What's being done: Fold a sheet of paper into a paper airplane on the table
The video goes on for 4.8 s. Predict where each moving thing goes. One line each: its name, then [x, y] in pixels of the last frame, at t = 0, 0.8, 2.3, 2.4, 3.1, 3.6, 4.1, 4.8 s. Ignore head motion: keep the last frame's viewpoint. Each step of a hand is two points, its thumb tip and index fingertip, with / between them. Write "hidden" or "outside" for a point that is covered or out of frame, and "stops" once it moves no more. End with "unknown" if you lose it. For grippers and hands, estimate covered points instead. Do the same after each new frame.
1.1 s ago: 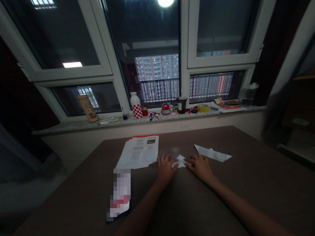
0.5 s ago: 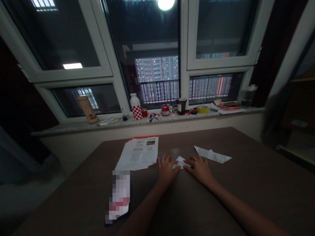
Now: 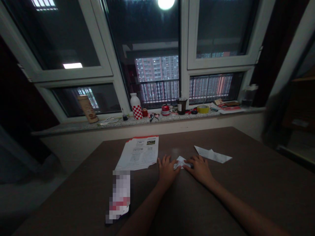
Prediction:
left hand: [180, 167]/[177, 162] [180, 167]/[177, 162] [175, 167]/[178, 162] [174, 167]/[178, 163] [179, 171]/[179, 171] [179, 172]/[179, 168] stops
right hand: [184, 165]/[185, 161] [183, 167]/[185, 162] [185, 166]/[186, 161] [185, 166]/[186, 161] [187, 164]/[188, 158] [186, 166]/[185, 162] [186, 172]/[184, 165] [186, 172]/[184, 165]

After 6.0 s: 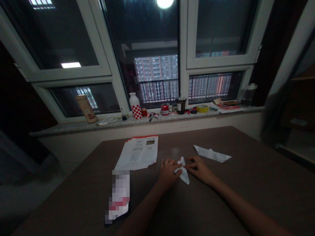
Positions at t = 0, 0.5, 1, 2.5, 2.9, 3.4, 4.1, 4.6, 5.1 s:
right hand: [187, 168]/[184, 167] [187, 164]/[183, 162] [186, 162]/[183, 159] [186, 167]/[184, 162] [186, 167]/[185, 163] [186, 170]/[184, 163] [188, 179]/[184, 162] [187, 176]/[185, 163] [187, 166]/[185, 165]

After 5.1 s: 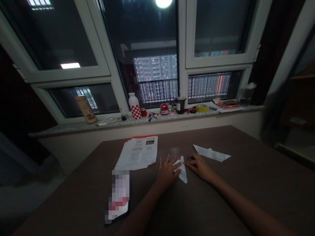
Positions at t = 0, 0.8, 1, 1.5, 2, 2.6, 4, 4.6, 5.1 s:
folded white paper with red mark: [182, 170] [181, 169] [181, 169] [180, 167] [184, 161] [183, 161] [182, 162] [181, 163] [180, 165]
left hand: [180, 171]/[182, 163] [180, 171]/[178, 160] [180, 170]/[177, 161] [179, 169]/[176, 160] [177, 166]/[176, 157] [181, 167]/[183, 161] [182, 168]/[181, 161] [175, 165]/[177, 159] [173, 166]/[175, 160]
right hand: [187, 165]/[185, 165] [187, 161]/[184, 157] [187, 163]/[184, 157] [185, 166]/[183, 165] [189, 159]/[188, 163] [186, 161]/[184, 162] [184, 164]/[182, 158] [187, 163]/[184, 157] [189, 163]/[184, 161]

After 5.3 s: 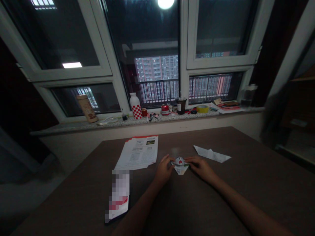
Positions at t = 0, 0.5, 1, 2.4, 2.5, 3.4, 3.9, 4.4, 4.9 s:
folded white paper with red mark: [180, 166] [180, 166] [180, 164] [181, 167] [181, 167] [187, 172] [188, 171] [183, 168] [183, 170]
left hand: [173, 166]/[177, 161] [172, 166]/[177, 164] [174, 161]/[174, 158] [175, 162]/[178, 163] [175, 162]/[177, 163] [183, 166]/[183, 163] [183, 167]/[184, 166] [178, 163]/[179, 163] [178, 164]/[178, 165]

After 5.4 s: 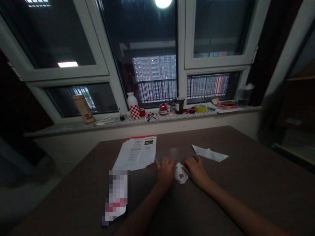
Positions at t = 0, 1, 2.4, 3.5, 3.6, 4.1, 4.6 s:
folded white paper with red mark: [181, 173] [181, 173] [181, 169] stops

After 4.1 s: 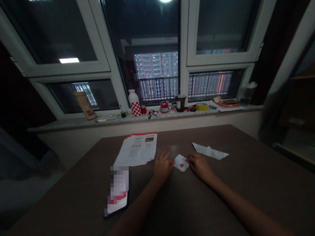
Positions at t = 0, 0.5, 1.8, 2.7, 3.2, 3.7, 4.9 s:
left hand: [173, 162]/[174, 162] [176, 167]/[175, 162] [180, 170]/[175, 162] [178, 168]/[175, 161] stops
right hand: [189, 162]/[186, 162] [188, 164]/[186, 161] [185, 170]/[183, 163] [183, 168]/[181, 169] [182, 162]/[179, 159] [183, 165]/[179, 160] [184, 165]/[181, 158]

